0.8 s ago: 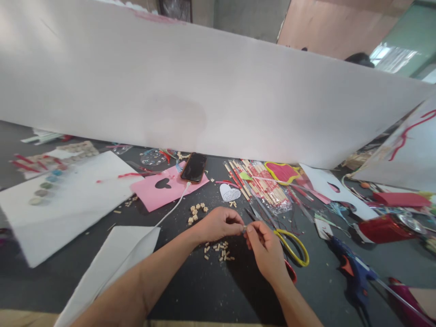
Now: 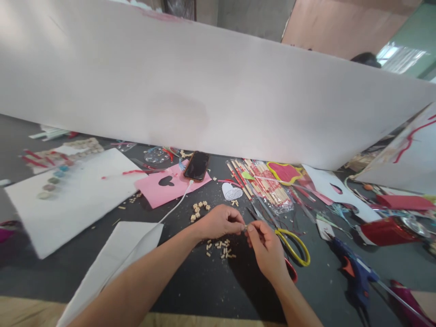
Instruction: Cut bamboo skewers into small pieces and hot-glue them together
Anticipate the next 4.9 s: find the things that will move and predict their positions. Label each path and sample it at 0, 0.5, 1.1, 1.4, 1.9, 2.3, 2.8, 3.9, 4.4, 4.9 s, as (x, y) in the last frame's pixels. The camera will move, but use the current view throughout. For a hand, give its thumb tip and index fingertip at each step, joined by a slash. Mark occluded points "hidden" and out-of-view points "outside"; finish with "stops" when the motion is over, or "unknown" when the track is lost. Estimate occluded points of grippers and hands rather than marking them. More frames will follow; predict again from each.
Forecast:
scissors with red and yellow handles: (279, 238) (279, 238) (273, 237) (274, 234) (274, 240) (261, 240) (256, 240) stops
short bamboo skewer piece: (246, 227) (243, 219) (238, 207) (239, 208) (239, 202) (241, 206) (237, 209) (237, 213) stops
left hand: (244, 227)/(244, 231) (241, 219)/(241, 223) (239, 208)/(238, 212) (239, 209)/(239, 213) (238, 202)/(239, 206) (241, 206)/(241, 211) (240, 212)/(240, 215) (239, 216)/(238, 219) stops
right hand: (249, 226)/(247, 233) (248, 226)/(246, 231) (275, 242)/(272, 235) (276, 243)/(277, 228) (263, 252)/(271, 223) (253, 250)/(259, 224) (250, 246)/(254, 224) stops

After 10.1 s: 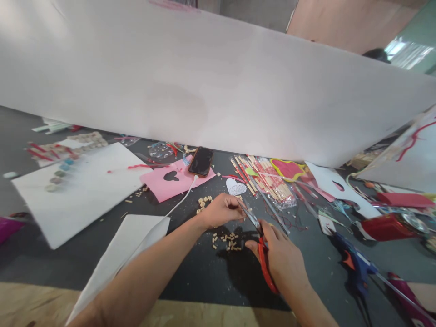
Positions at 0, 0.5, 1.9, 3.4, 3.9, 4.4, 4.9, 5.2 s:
scissors with red and yellow handles: (262, 236) (263, 237) (262, 234) (262, 234) (263, 233) (268, 231) (262, 228) (267, 225)
short bamboo skewer piece: (243, 209) (248, 207) (244, 209) (245, 210) (247, 209) (235, 187) (248, 210) (251, 223)
left hand: (247, 216)/(247, 217) (249, 212)/(248, 215) (247, 212)/(248, 216) (247, 216)/(249, 220) (249, 212)/(249, 217) (236, 187)/(235, 194) (249, 212)/(248, 217) (248, 226)/(248, 230)
right hand: (250, 238)/(259, 221) (252, 234)/(258, 223) (255, 237)/(259, 221) (251, 240)/(258, 222) (254, 234)/(258, 224) (265, 233)/(269, 214) (268, 228)/(263, 220) (256, 222)/(253, 231)

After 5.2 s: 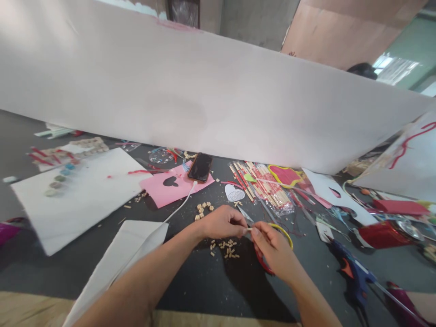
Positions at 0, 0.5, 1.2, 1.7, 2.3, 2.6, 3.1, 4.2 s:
short bamboo skewer piece: (249, 229) (247, 233) (252, 238) (249, 228) (246, 232) (246, 236) (247, 235) (245, 229)
left hand: (246, 232)/(246, 236) (246, 236)/(245, 241) (255, 240)/(249, 247) (251, 230)/(249, 234) (244, 235)/(242, 235) (244, 242)/(246, 241) (243, 237)/(244, 238) (243, 228)/(242, 231)
right hand: (253, 228)/(251, 237) (249, 230)/(249, 241) (256, 233)/(255, 247) (254, 232)/(252, 235) (251, 234)/(246, 232) (250, 233)/(247, 237) (253, 232)/(247, 231) (250, 237)/(246, 239)

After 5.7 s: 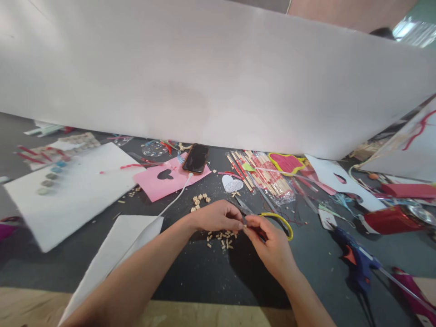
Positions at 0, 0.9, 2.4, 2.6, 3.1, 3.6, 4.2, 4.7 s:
short bamboo skewer piece: (244, 223) (244, 223) (207, 169) (199, 157) (148, 126) hidden hidden hidden
left hand: (245, 227)/(243, 231) (242, 230)/(244, 229) (210, 168)/(208, 164) (199, 158)/(201, 156) (141, 124)/(134, 115) (188, 208)/(194, 200) (197, 203)/(196, 197) (194, 209)/(192, 210)
right hand: (247, 228)/(244, 220) (248, 226)/(244, 225) (232, 200)/(225, 198) (203, 237)/(187, 231) (154, 274)/(149, 272) (199, 287)/(181, 269) (253, 289)/(240, 273) (250, 286)/(239, 270)

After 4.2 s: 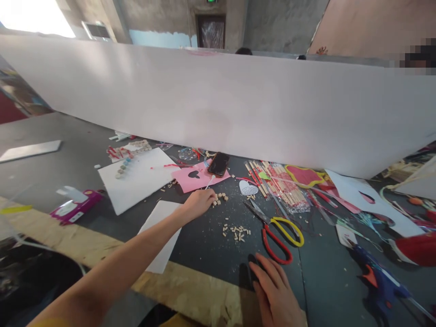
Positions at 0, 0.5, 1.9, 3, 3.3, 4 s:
short bamboo skewer piece: hidden hidden (226, 228) (228, 235) (231, 236) (212, 218)
left hand: (216, 200)/(216, 195) (214, 205)/(212, 206) (225, 222)/(228, 231) (231, 235)/(232, 233) (231, 238)/(232, 234) (212, 219)/(214, 218)
right hand: (259, 281)/(249, 264) (257, 279)/(248, 263) (228, 227)/(227, 228) (278, 232)/(277, 235) (243, 242)/(242, 236) (261, 299)/(254, 300)

